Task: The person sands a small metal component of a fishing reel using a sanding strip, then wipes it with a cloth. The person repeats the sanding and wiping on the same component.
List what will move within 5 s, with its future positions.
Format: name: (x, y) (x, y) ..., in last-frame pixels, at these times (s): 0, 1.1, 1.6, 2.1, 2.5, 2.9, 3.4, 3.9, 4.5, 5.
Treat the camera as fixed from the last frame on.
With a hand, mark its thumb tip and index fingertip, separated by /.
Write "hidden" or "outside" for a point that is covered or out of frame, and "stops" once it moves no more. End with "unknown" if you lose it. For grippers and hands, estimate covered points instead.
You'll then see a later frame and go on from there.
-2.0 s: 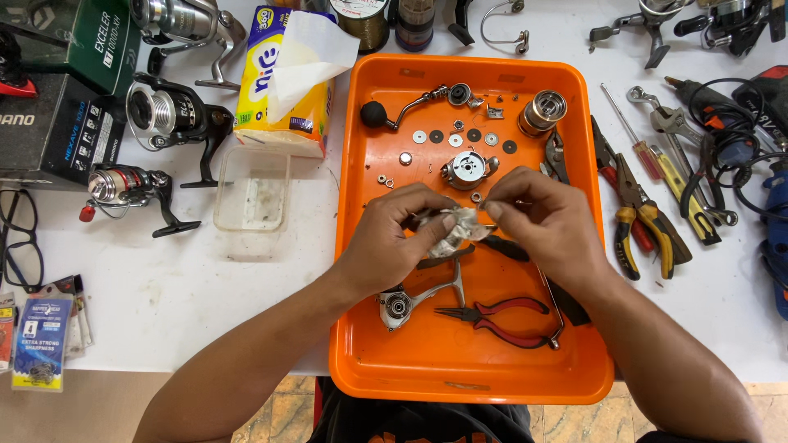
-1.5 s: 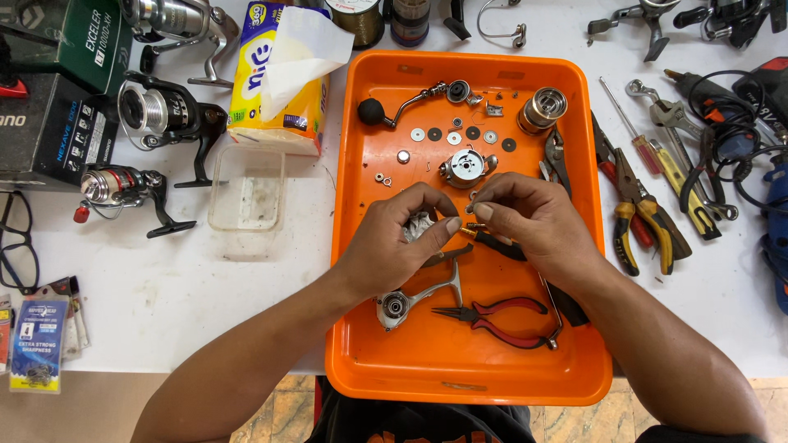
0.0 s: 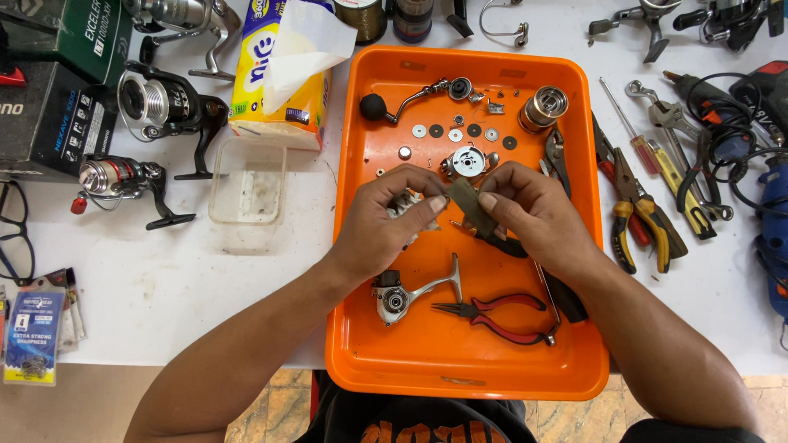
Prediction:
small metal reel component: (446, 201) hidden (463, 218) (457, 210) stops
dark sanding strip: (472, 207) (484, 217) (483, 205) (483, 211) (478, 212) (481, 215) (483, 210) (483, 207) (485, 207) (489, 201)
stained white cloth: (408, 207) (425, 247) (416, 233) (412, 217) stops
left hand: (446, 203)/(448, 202) (459, 232)/(460, 236) (454, 223)/(456, 225) (451, 211)/(450, 212) (451, 209)/(452, 212) (450, 209)/(454, 215) (450, 209)/(451, 213) (450, 210)/(454, 213) (448, 209)/(454, 217) (445, 206)/(448, 217)
right hand: (486, 196)/(477, 195) (481, 202)/(471, 189) (491, 198)/(474, 181) (472, 215)/(459, 201) (464, 219)/(457, 204) (463, 216)/(459, 205) (469, 215)/(467, 201) (467, 217)/(464, 207) (468, 217)/(465, 211) (477, 207)/(474, 196)

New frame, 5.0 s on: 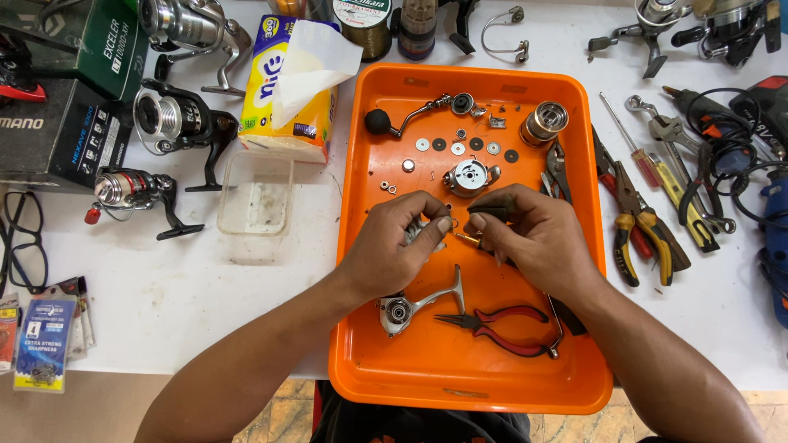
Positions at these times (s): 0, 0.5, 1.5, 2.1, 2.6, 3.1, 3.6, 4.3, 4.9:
dark sanding strip: (489, 213) (477, 221) (480, 225) (479, 243) (478, 239) (477, 238) (489, 215) (471, 219) (471, 217)
stained white cloth: (416, 231) (414, 227) (415, 236) (417, 246) (424, 244) (428, 248) (417, 233) (423, 238) (427, 242)
left hand: (446, 218)/(449, 228) (447, 219)/(451, 224) (453, 225)/(455, 225) (455, 233)/(458, 232) (458, 235)/(462, 235) (461, 239)/(464, 240) (452, 226)/(453, 227) (458, 233)/(461, 232) (460, 237)/(465, 238)
right hand: (478, 219)/(475, 208) (471, 229)/(475, 211) (481, 220)/(478, 206) (478, 232)/(476, 233) (478, 240)/(480, 229) (476, 239)/(477, 233) (487, 214)/(490, 208) (469, 229)/(468, 239) (468, 218)/(470, 234)

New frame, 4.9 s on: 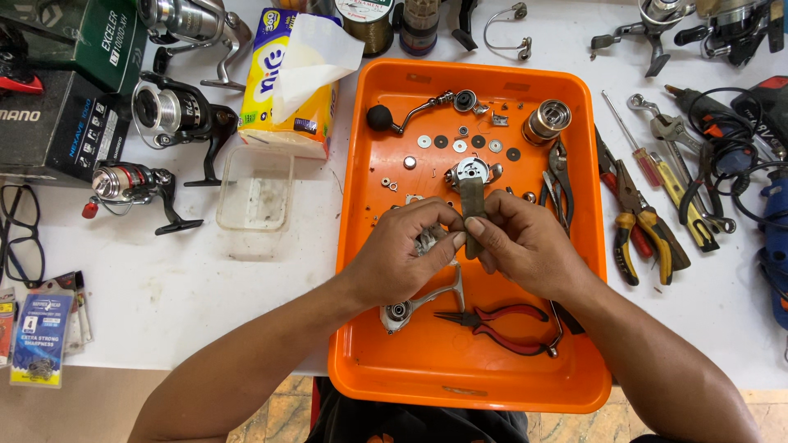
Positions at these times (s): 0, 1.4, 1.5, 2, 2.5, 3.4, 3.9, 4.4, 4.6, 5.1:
dark sanding strip: (473, 215) (492, 197) (481, 206) (468, 218) (471, 215) (471, 217) (494, 192) (474, 211) (464, 215) (475, 217)
stained white cloth: (428, 240) (420, 229) (420, 229) (420, 235) (415, 225) (418, 230) (417, 226) (419, 228) (423, 233) (427, 234)
left hand: (462, 235)/(466, 237) (450, 233)/(456, 234) (453, 232)/(459, 233) (464, 234)/(465, 233) (452, 224)/(455, 225) (455, 226)/(461, 224) (448, 222)/(453, 224) (454, 227)/(458, 228) (464, 238)/(466, 238) (462, 235)/(462, 241)
right hand: (470, 216)/(471, 232) (494, 200)/(490, 226) (481, 214)/(481, 235) (466, 222)/(475, 241) (467, 221)/(473, 236) (466, 221)/(469, 228) (495, 190)/(492, 205) (478, 213)/(474, 217) (470, 225)/(466, 224) (473, 232)/(471, 229)

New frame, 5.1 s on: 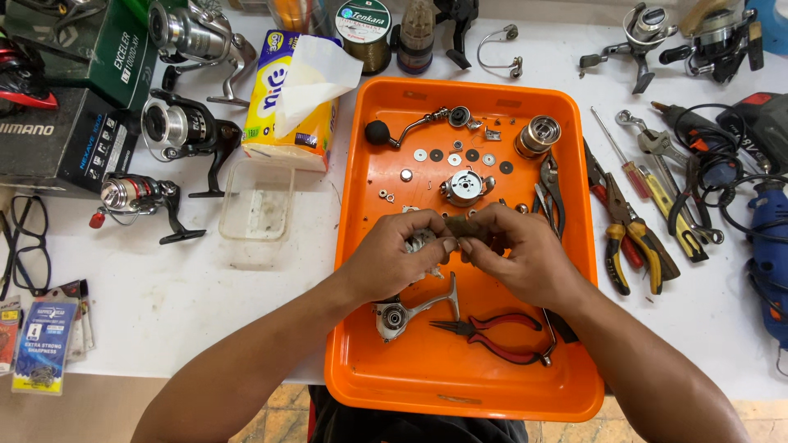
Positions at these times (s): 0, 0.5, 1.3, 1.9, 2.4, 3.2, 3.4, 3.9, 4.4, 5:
dark sanding strip: (467, 228) (469, 227) (459, 235) (474, 228) (458, 236) (467, 250) stops
left hand: (453, 245)/(454, 250) (449, 242)/(454, 245) (455, 251)/(457, 259) (443, 240)/(449, 245) (459, 252)/(461, 254) (461, 258)/(465, 265) stops
right hand: (465, 242)/(462, 239) (468, 240)/(466, 240) (460, 239)/(455, 248) (474, 231)/(461, 229) (461, 236)/(452, 247) (461, 247)/(448, 256) stops

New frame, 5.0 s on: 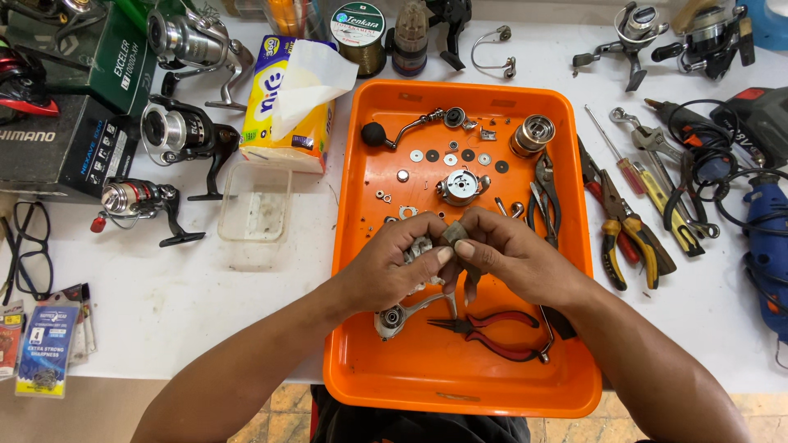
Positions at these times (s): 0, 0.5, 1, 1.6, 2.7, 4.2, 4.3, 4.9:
left hand: (451, 255)/(460, 262) (458, 257)/(466, 260) (454, 255)/(460, 260) (454, 253)/(461, 262) (445, 247)/(450, 247) stops
right hand: (458, 243)/(443, 251) (455, 239)/(440, 251) (457, 242)/(443, 251) (453, 239)/(444, 252) (474, 228)/(457, 242) (454, 231)/(455, 262) (459, 232)/(454, 260) (457, 234)/(449, 257)

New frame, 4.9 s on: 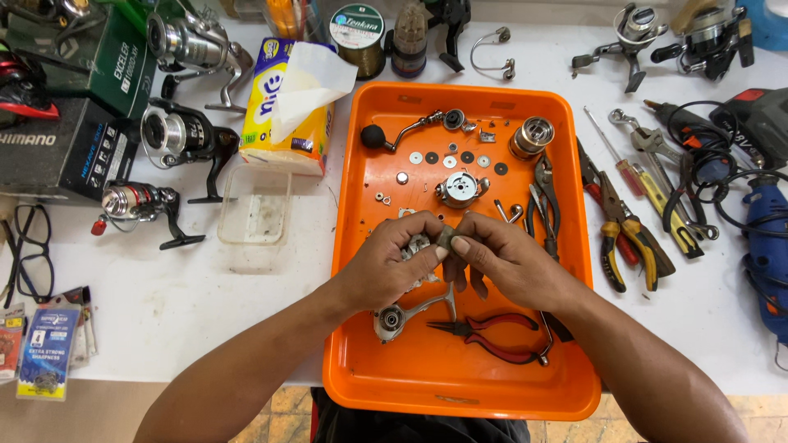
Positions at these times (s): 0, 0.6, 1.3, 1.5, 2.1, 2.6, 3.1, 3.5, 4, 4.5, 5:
dark sanding strip: (452, 245) (454, 244) (451, 244) (458, 236) (486, 230) (487, 239) (488, 222) (462, 226) (466, 238) (457, 231) (451, 226)
stained white cloth: (415, 250) (418, 250) (419, 252) (412, 243) (413, 249) (413, 272) (414, 250) stops
right hand: (456, 237)/(448, 260) (454, 238)/(444, 259) (452, 241)/(442, 258) (466, 232)/(450, 251) (465, 241)/(464, 231) (462, 243)/(464, 237) (482, 242)/(478, 229) (464, 235)/(458, 235) (467, 228)/(452, 252) (463, 236)/(450, 220) (460, 235)/(454, 232)

